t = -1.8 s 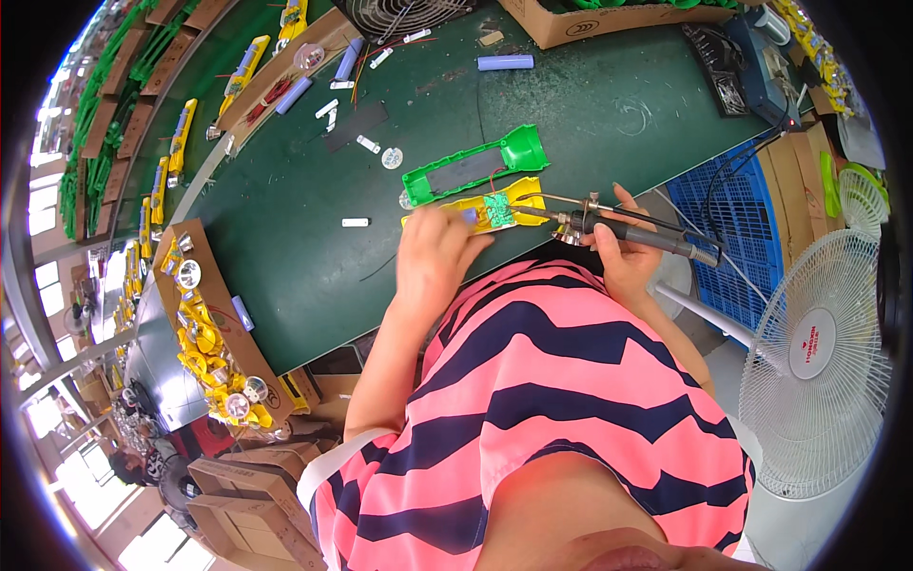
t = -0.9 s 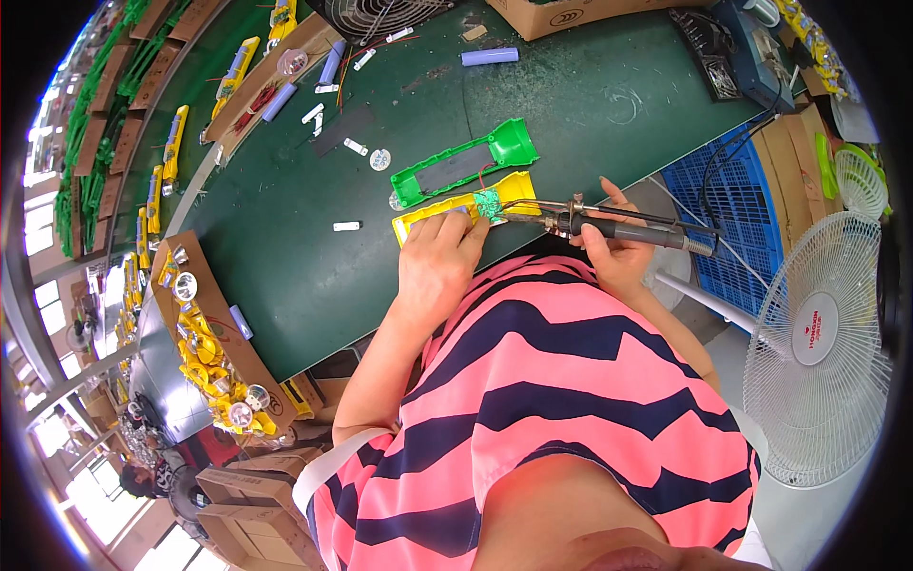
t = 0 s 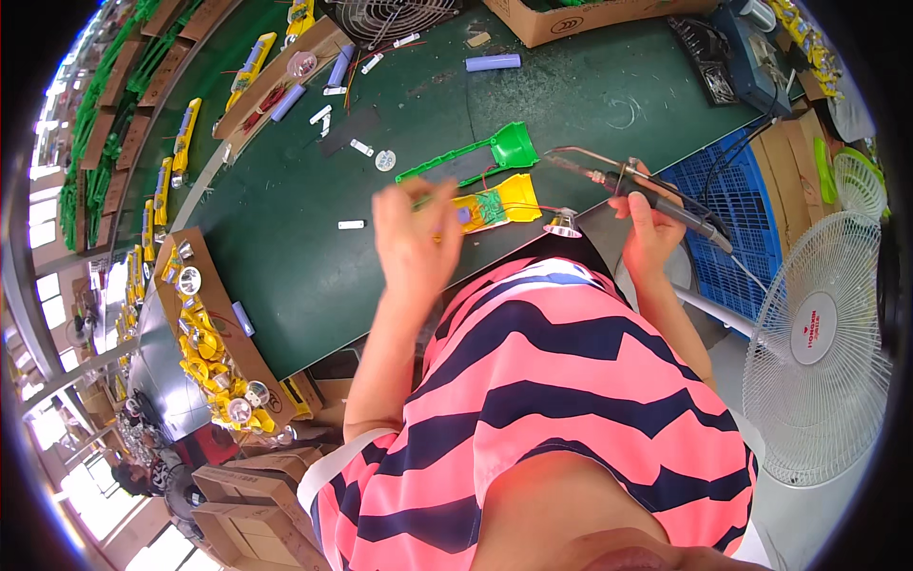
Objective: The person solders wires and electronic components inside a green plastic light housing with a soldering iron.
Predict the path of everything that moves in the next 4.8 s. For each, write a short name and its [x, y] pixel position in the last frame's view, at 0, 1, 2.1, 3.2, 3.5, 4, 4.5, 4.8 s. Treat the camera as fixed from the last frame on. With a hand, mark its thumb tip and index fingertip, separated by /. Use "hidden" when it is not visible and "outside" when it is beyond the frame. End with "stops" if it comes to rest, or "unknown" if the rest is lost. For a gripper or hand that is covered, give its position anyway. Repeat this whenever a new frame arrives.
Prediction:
soldering iron: [638, 191] [665, 157] hidden [572, 201] [566, 178] stops
green plastic light housing: [468, 163] outside outside stops
yellow light housing with circuit board: [474, 210] outside outside stops
yellow light housing with circuit board: hidden hidden [355, 171] [448, 245] stops
left hand: [447, 207]/[452, 184] outside [450, 182]/[445, 140] [443, 194]/[444, 188] [457, 202]/[460, 200] [460, 205]/[460, 204] stops
right hand: [629, 197]/[639, 169] [658, 164]/[671, 144] unknown

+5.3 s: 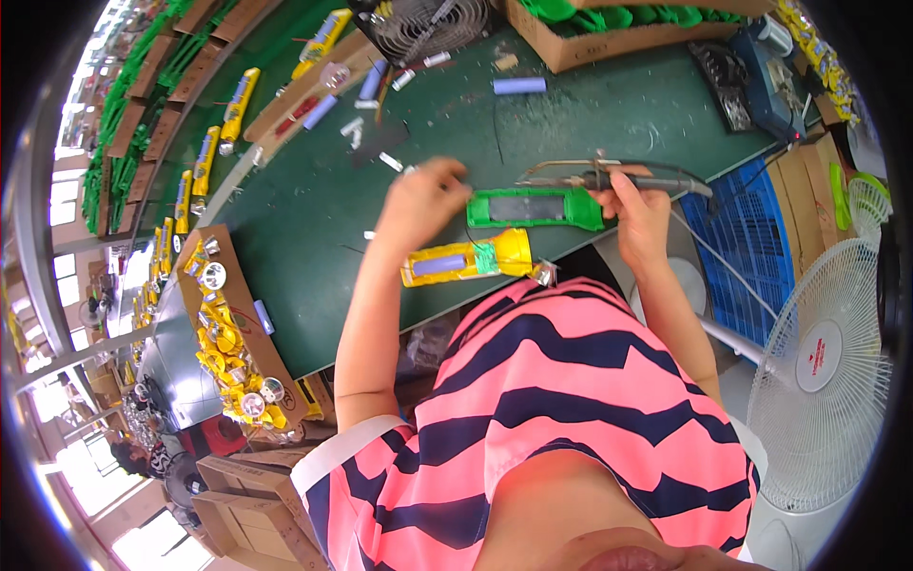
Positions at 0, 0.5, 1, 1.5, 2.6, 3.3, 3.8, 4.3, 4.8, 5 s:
soldering iron: [611, 180] [680, 197] [672, 199] [718, 186] [724, 110] [576, 214] [569, 213] [581, 215] [588, 234] [590, 234]
green plastic light housing: [534, 210] [262, 88] hidden hidden hidden hidden hidden hidden hidden hidden
green plastic light housing: hidden hidden hidden hidden [595, 123] [519, 228] stops
left hand: [462, 186]/[459, 170] [231, 115]/[229, 101] unknown
right hand: [614, 178]/[607, 173] [688, 192]/[681, 184] [676, 194]/[670, 192] [705, 174]/[701, 158] [695, 132]/[699, 111] [573, 213]/[571, 208] [555, 217]/[553, 210] [573, 222]/[573, 212] [573, 267]/[587, 224] [574, 261]/[584, 218]

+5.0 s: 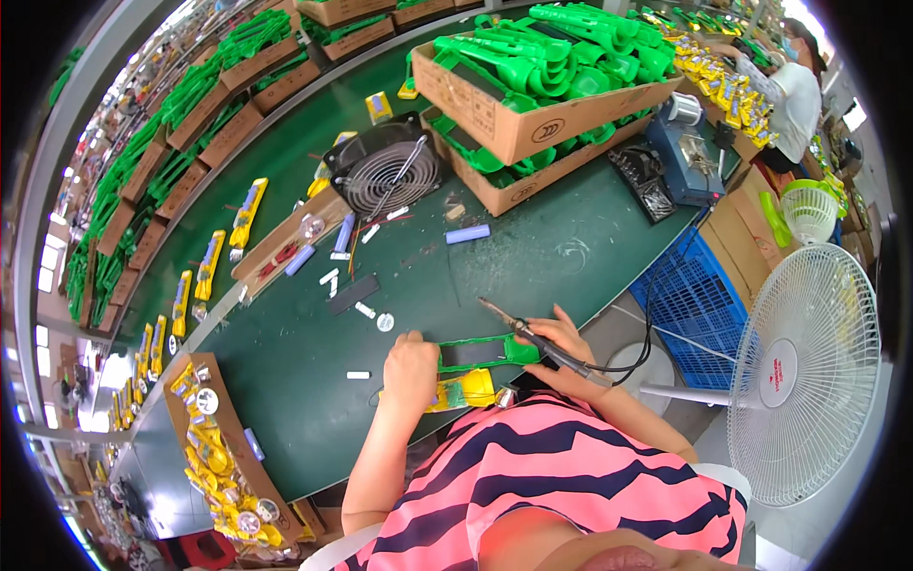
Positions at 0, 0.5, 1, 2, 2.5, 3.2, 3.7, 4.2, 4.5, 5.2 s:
soldering iron: [539, 343] [543, 340] [523, 332] [549, 320] [556, 328] [509, 350] [542, 353] [556, 362] [553, 362] [561, 357]
yellow light housing with circuit board: [445, 394] [445, 394] [445, 394] [445, 394] [445, 394] [460, 377] [458, 371] stops
green plastic light housing: [479, 353] [482, 354] [454, 352] [454, 354] [454, 355] [458, 342] [453, 331] stops
left hand: [426, 363]/[429, 361] [476, 379]/[476, 363] [468, 360]/[474, 354] unknown
right hand: [530, 368]/[531, 331] [533, 366]/[533, 333] [516, 354]/[512, 319] [538, 327]/[536, 318] [549, 335]/[548, 322] [503, 386]/[496, 333] [529, 369]/[531, 347] [546, 367]/[547, 352] [544, 368]/[545, 351] [555, 360]/[556, 346]

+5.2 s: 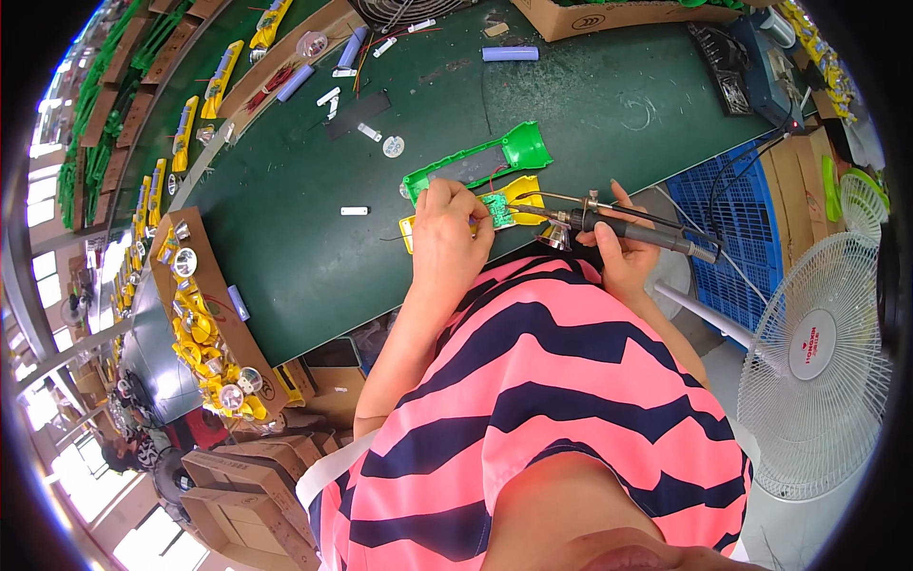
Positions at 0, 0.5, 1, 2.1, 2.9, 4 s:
soldering iron: [606, 224] [606, 234] [606, 233] [627, 208] [701, 152] [669, 144]
yellow light housing with circuit board: [476, 213] [473, 216] [473, 213] [473, 211] [487, 204] outside
green plastic light housing: [476, 163] [476, 163] [476, 163] [476, 163] [474, 180] outside
left hand: [481, 219]/[478, 216] [425, 247]/[412, 260] [479, 242]/[489, 226] [483, 237]/[493, 224] [456, 236]/[421, 216] unknown
right hand: [598, 226]/[602, 209] [592, 237]/[598, 217] [597, 236]/[599, 217] [613, 212]/[620, 192] [689, 148]/[696, 139] [657, 138]/[667, 124]

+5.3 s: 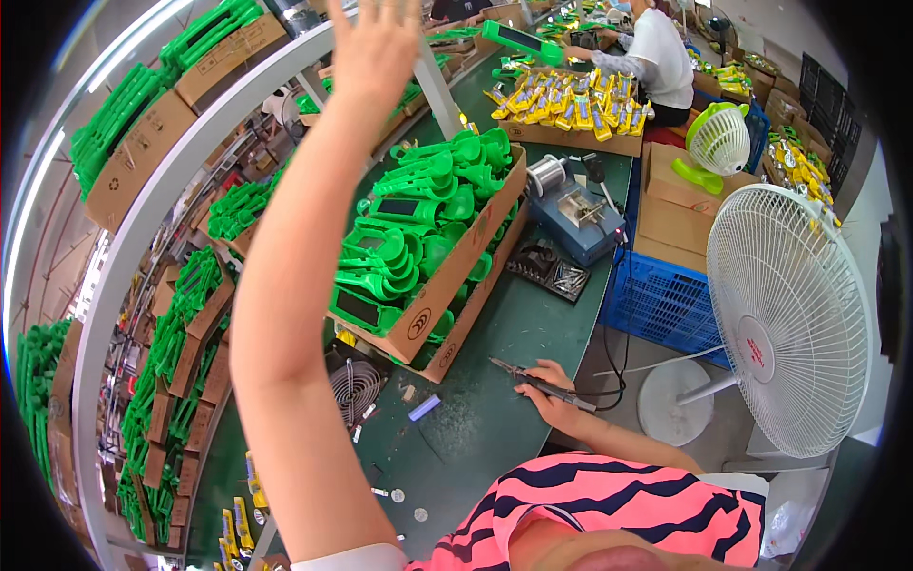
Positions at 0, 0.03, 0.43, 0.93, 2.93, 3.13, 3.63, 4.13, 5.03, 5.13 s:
soldering iron: [539, 383] [542, 382] [547, 382] [569, 368] hidden [572, 150] [527, 420] [508, 457] [486, 449] [486, 448]
yellow light housing with circuit board: [292, 380] [292, 380] [292, 380] [292, 380] [455, 498] [452, 510] stops
green plastic light housing: hidden hidden hidden hidden hidden [516, 179] [476, 439] [456, 480] [469, 475] [470, 475]
left hand: [419, 47]/[424, 9] [397, 33]/outside [266, 221]/[268, 205] [287, 345]/[279, 346] [455, 506]/[450, 496] [479, 481]/[476, 464] [461, 489]/[462, 482] [427, 496]/[429, 495] [438, 496]/[442, 496] [437, 496]/[440, 496]
right hand: [528, 389]/[526, 380] [529, 388]/[526, 379] [533, 385]/[535, 375] [561, 371]/[561, 353] [479, 110]/[467, 101] [546, 189]/[542, 156] [527, 436]/[518, 415] [497, 467]/[489, 454] [479, 458]/[478, 454] [479, 457]/[478, 454]

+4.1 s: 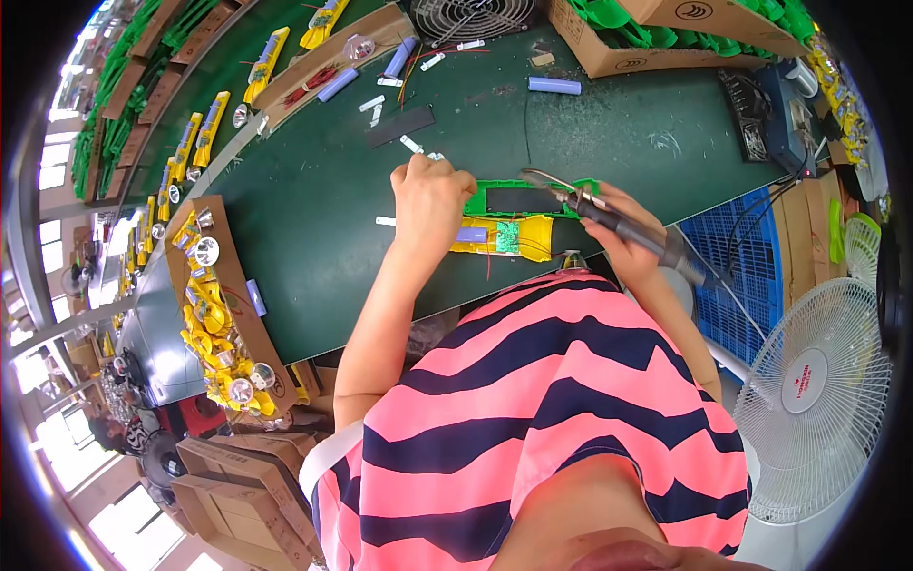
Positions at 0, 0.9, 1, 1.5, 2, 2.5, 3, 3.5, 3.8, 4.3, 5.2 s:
soldering iron: [613, 221] [582, 191] [583, 190] [629, 205] [623, 209] [619, 203] [604, 208] [631, 198] [623, 182] [621, 184] [638, 200]
green plastic light housing: [525, 198] [529, 203] [529, 204] [533, 204] [532, 203] [536, 199] [526, 206] [503, 198] stops
left hand: [465, 193]/[469, 193] [474, 202]/[478, 204] [473, 201]/[475, 204] [476, 203]/[478, 206] [472, 204]/[477, 208] [484, 199]/[489, 195] [527, 232]/[534, 227] [514, 201]/[518, 200] stops
right hand: [589, 221]/[598, 201] [568, 193]/[565, 188] [569, 193]/[565, 188] [611, 205]/[614, 190] [595, 235]/[616, 194] [593, 230]/[611, 186] [584, 231]/[599, 192] [614, 208]/[620, 191] [604, 190]/[603, 177] [601, 192]/[601, 181] [616, 207]/[622, 188]

